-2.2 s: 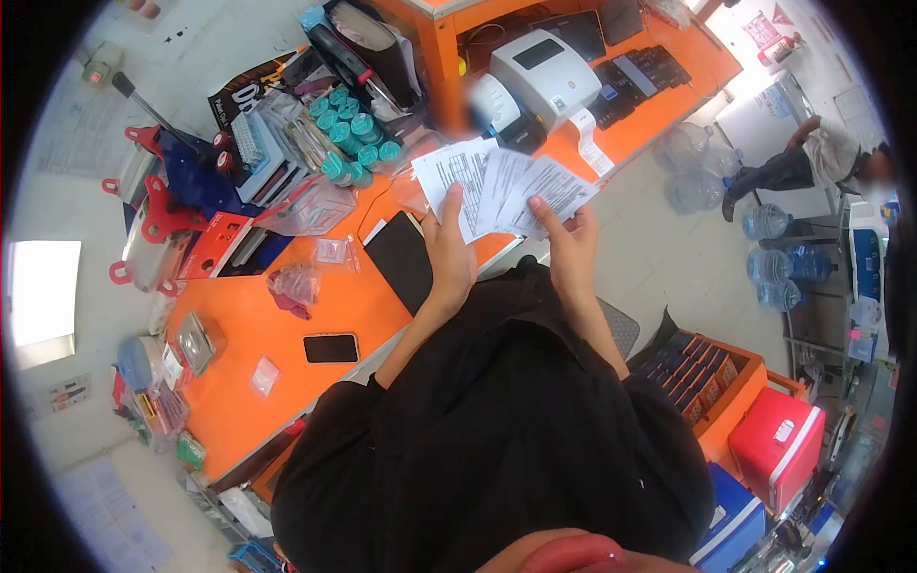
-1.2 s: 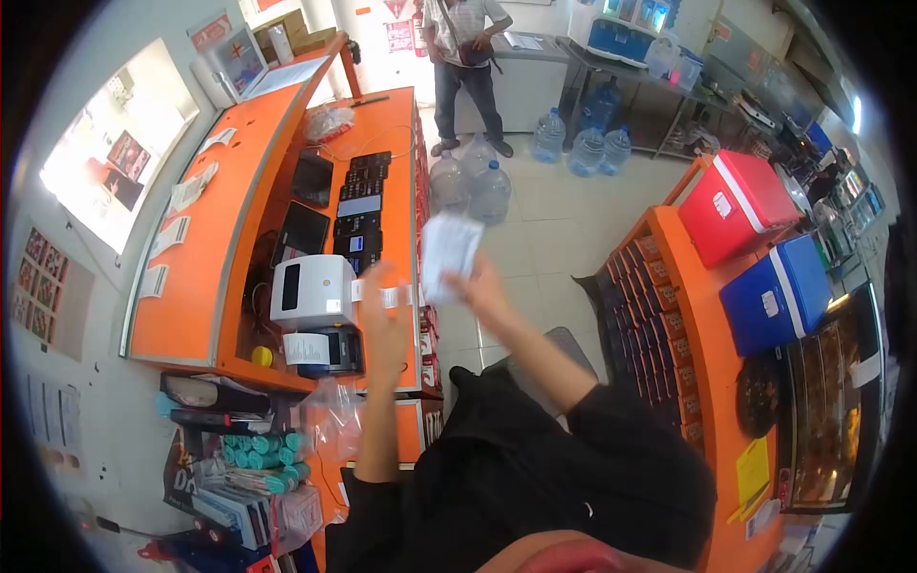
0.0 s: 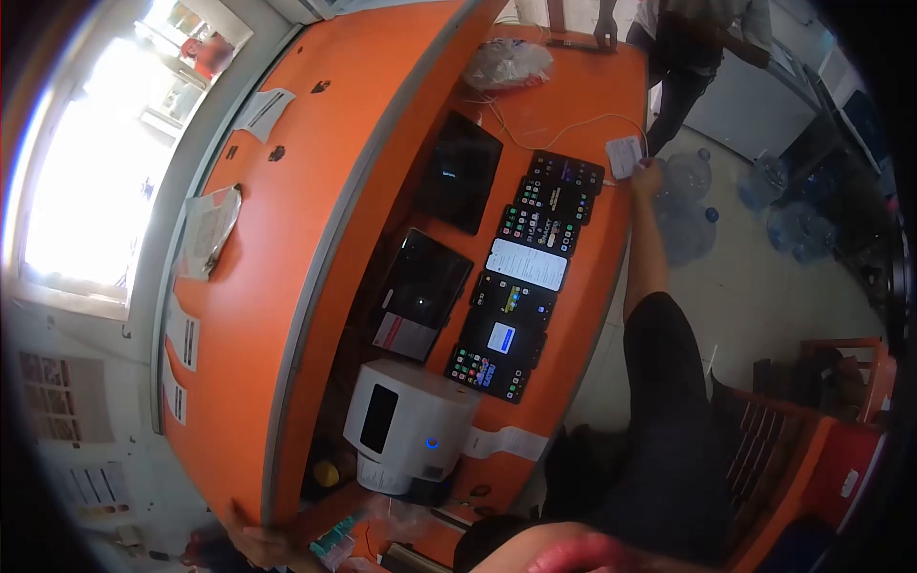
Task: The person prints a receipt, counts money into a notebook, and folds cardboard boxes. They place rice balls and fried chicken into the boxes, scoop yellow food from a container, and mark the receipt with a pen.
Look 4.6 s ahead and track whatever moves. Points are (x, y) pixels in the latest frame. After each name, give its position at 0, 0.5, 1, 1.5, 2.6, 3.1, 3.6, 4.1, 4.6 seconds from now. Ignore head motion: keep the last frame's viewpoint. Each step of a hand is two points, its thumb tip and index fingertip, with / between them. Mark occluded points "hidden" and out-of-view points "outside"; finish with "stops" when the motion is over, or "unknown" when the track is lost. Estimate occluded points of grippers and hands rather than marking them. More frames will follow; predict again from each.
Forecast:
printed white receipt: (384, 474) (384, 474) (384, 474) (381, 472) outside hidden hidden outside outside
left hand: (242, 526)/(230, 503) (253, 537)/(239, 519) outside outside outside unknown
right hand: (636, 162)/(642, 156) (617, 199)/(618, 195) (449, 537)/(434, 535) (366, 485)/(341, 460) outside unknown

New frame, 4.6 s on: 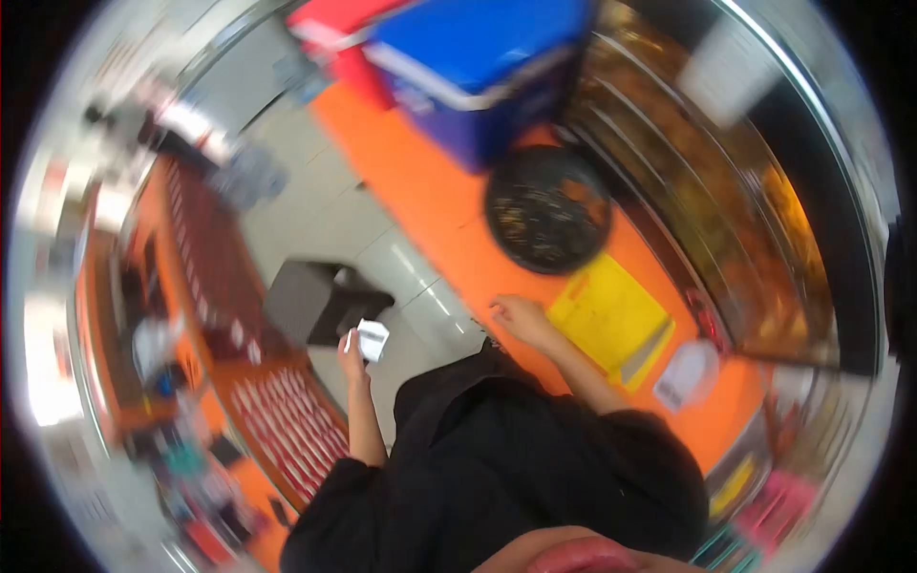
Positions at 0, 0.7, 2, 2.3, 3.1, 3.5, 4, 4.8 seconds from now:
printed white receipt: (370, 340) (215, 496) hidden hidden hidden hidden hidden hidden
red and white cardboard food box: hidden hidden hidden hidden hidden (458, 559) (430, 541) (613, 439)
red and white cardboard food box: hidden hidden hidden hidden hidden (453, 549) (438, 521) (623, 458)
red and white cardboard food box: hidden hidden hidden hidden hidden (447, 544) (443, 509) (636, 468)
red and white cardboard food box: hidden hidden hidden hidden hidden (437, 550) (439, 521) (654, 495)
left hand: (356, 328)/(356, 328) (228, 514)/(222, 498) (420, 562)/(412, 566) (424, 563)/(420, 565) (441, 562)/(437, 563) (445, 566)/outside (441, 562)/(423, 567) (602, 444)/(606, 427)
right hand: (494, 313)/(493, 302) (361, 466)/(357, 456) (422, 545)/(414, 539) (425, 539)/(417, 537) (417, 543)/(415, 538) (437, 531)/(437, 527) (470, 511)/(459, 496) (636, 487)/(669, 487)

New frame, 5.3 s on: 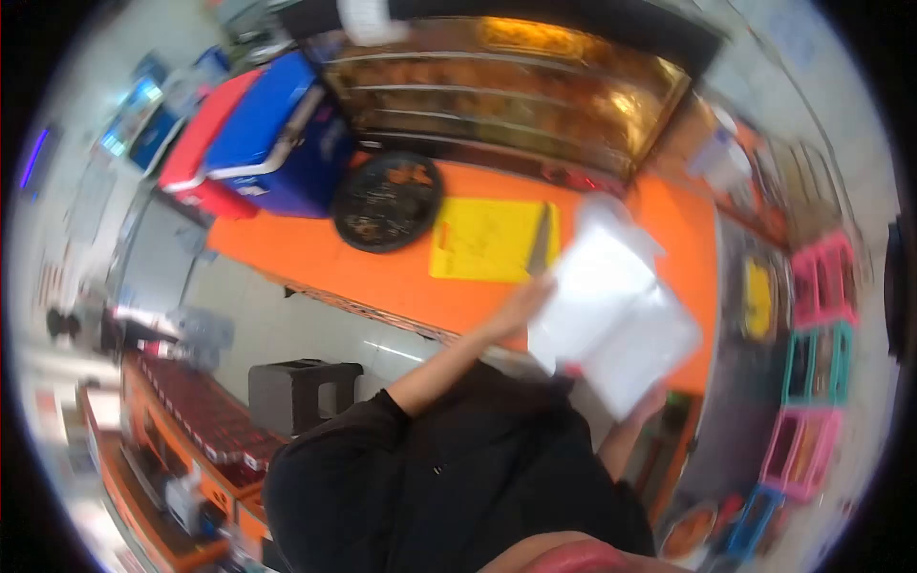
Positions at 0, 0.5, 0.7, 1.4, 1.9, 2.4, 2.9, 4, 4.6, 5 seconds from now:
red and white cardboard food box: (613, 315) (695, 283) (692, 266) (698, 243) stops
red and white cardboard food box: (586, 335) (586, 334) (574, 331) (713, 323) (685, 309) (700, 293) stops
red and white cardboard food box: (613, 335) (616, 333) (616, 333) (616, 333) (616, 333) (636, 321) (701, 368) (697, 327) stops
red and white cardboard food box: (640, 342) (644, 342) (644, 342) (644, 342) (644, 342) (644, 342) (644, 342) (676, 415) (734, 427) (699, 387)
left hand: (557, 283)/(560, 278) (588, 316)/(557, 296) (567, 328)/(551, 325) (709, 295)/(702, 296) (616, 317)/(599, 305) (617, 315)/(607, 326) (714, 337)/(706, 334) (688, 383)/(683, 385) (740, 385)/(736, 383) (716, 364)/(714, 358)
right hand: (656, 366)/(653, 341) (686, 308)/(688, 313) (686, 292)/(686, 303) (728, 345)/(717, 330) (678, 329)/(678, 333) (642, 328)/(666, 296) (703, 392)/(698, 383) (676, 440)/(686, 410) (756, 455)/(758, 432) (701, 403)/(693, 395)

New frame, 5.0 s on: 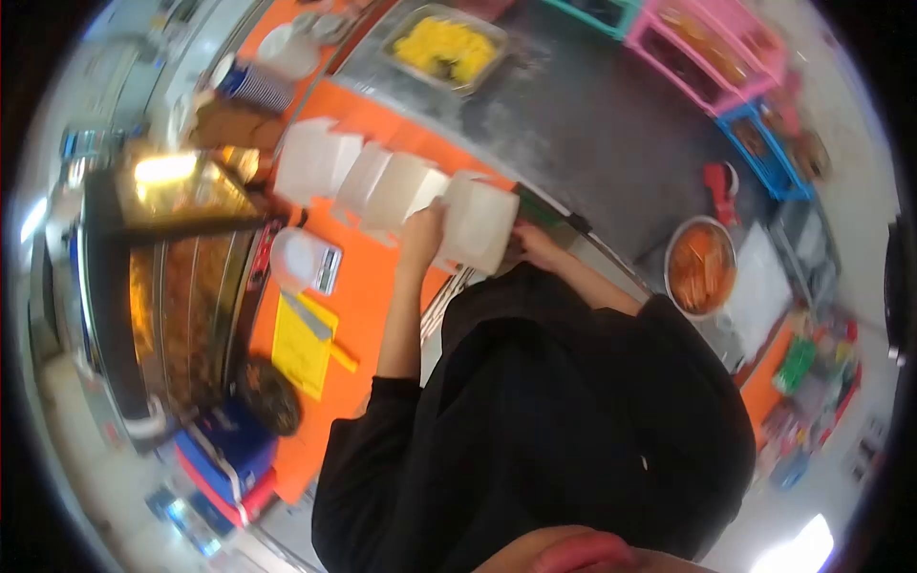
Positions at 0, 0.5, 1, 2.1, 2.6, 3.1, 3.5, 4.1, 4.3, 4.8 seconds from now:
red and white cardboard food box: (476, 222) (445, 223) stops
left hand: (441, 206)/(438, 200) (417, 208)/(412, 189) (465, 202)/(453, 176) (502, 509)/(486, 515) (540, 544)/(542, 540) (505, 572)/(507, 570) (452, 556)/(453, 555) (299, 537)/(296, 535) (252, 508)/(250, 508) (116, 429)/(113, 429)
right hand: (505, 218)/(498, 216) (506, 242)/(500, 246) (751, 362)/(750, 352) (537, 342)/(536, 326) (444, 497)/(442, 492) (389, 536)/(391, 533) (372, 539)/(380, 537) (249, 452)/(244, 447) (140, 442)/(136, 440) (98, 397)/(97, 396)

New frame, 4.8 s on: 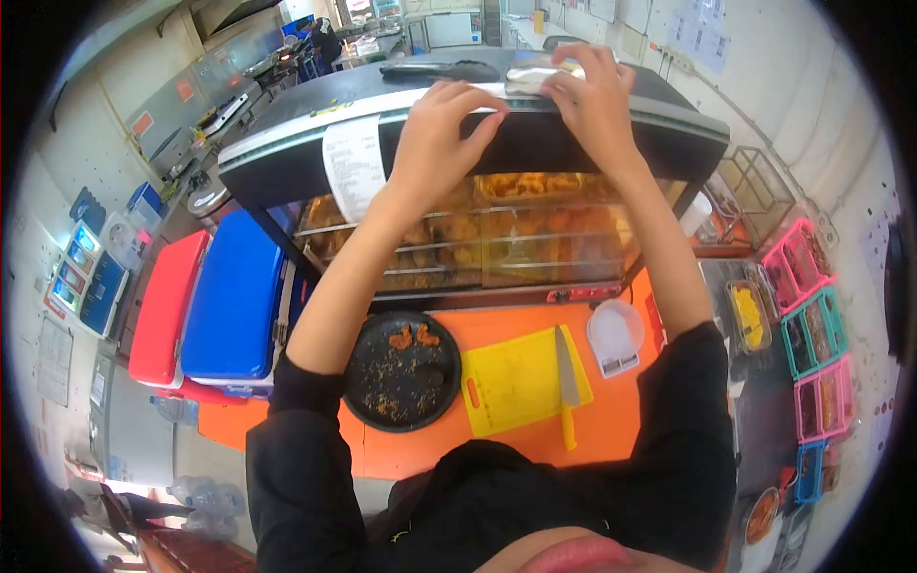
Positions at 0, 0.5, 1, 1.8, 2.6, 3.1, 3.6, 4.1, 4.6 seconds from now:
bundle of clear plastic gloves: (542, 79) (548, 72) (571, 67) (570, 93) (580, 86) (566, 83) (535, 98) stops
single clear plastic glove: hidden hidden hidden hidden (538, 54) (438, 70) (432, 308) (388, 420) (391, 487)
left hand: (495, 115)/(498, 106) (537, 79)/(549, 60) (554, 85)/(545, 69) (531, 104)/(545, 71) (522, 58)/(520, 57) (327, 45)/(344, 43) (305, 264)/(330, 257) (375, 466)/(389, 446) (349, 496)/(353, 496)
right hand: (548, 85)/(553, 84) (546, 77)/(549, 69) (569, 47)/(572, 34) (627, 101)/(630, 93) (544, 108)/(539, 87) (559, 85)/(556, 68) (449, 280)/(441, 286) (421, 434)/(425, 426) (430, 485)/(420, 488)

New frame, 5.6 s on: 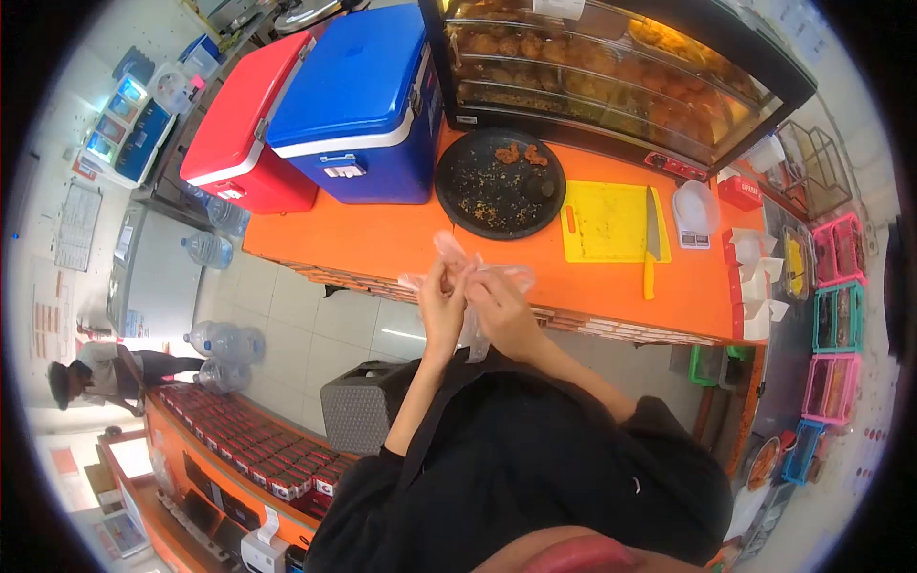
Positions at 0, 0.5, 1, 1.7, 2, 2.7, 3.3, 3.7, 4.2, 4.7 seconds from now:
single clear plastic glove: (467, 279) (468, 213) (416, 182) hidden hidden hidden hidden hidden hidden hidden
red cooler lid: (244, 105) (244, 105) (240, 111) (236, 121) (174, 119) (202, 80) stops
white wrapped rice ball: hidden hidden hidden hidden hidden (251, 90) (247, 117) (235, 162) stops
white wrapped rice ball: hidden hidden hidden hidden hidden (173, 139) (270, 163) (243, 129) (275, 75) (273, 85)
left hand: (473, 266)/(461, 266) (500, 259)/(494, 244) (446, 254)/(443, 240) (195, 137)/(199, 148) (155, 105)/(173, 110) (257, 98)/(263, 79) (237, 129)/(257, 110) (231, 159)/(250, 145) (229, 164)/(249, 147) (229, 160)/(248, 156)
right hand: (484, 286)/(481, 282) (495, 238)/(489, 219) (456, 160)/(412, 145) (217, 124)/(238, 104) (166, 139)/(163, 112) (168, 78)/(165, 66) (264, 164)/(272, 161) (245, 130)/(256, 121) (277, 74)/(289, 57) (274, 101)/(281, 85)

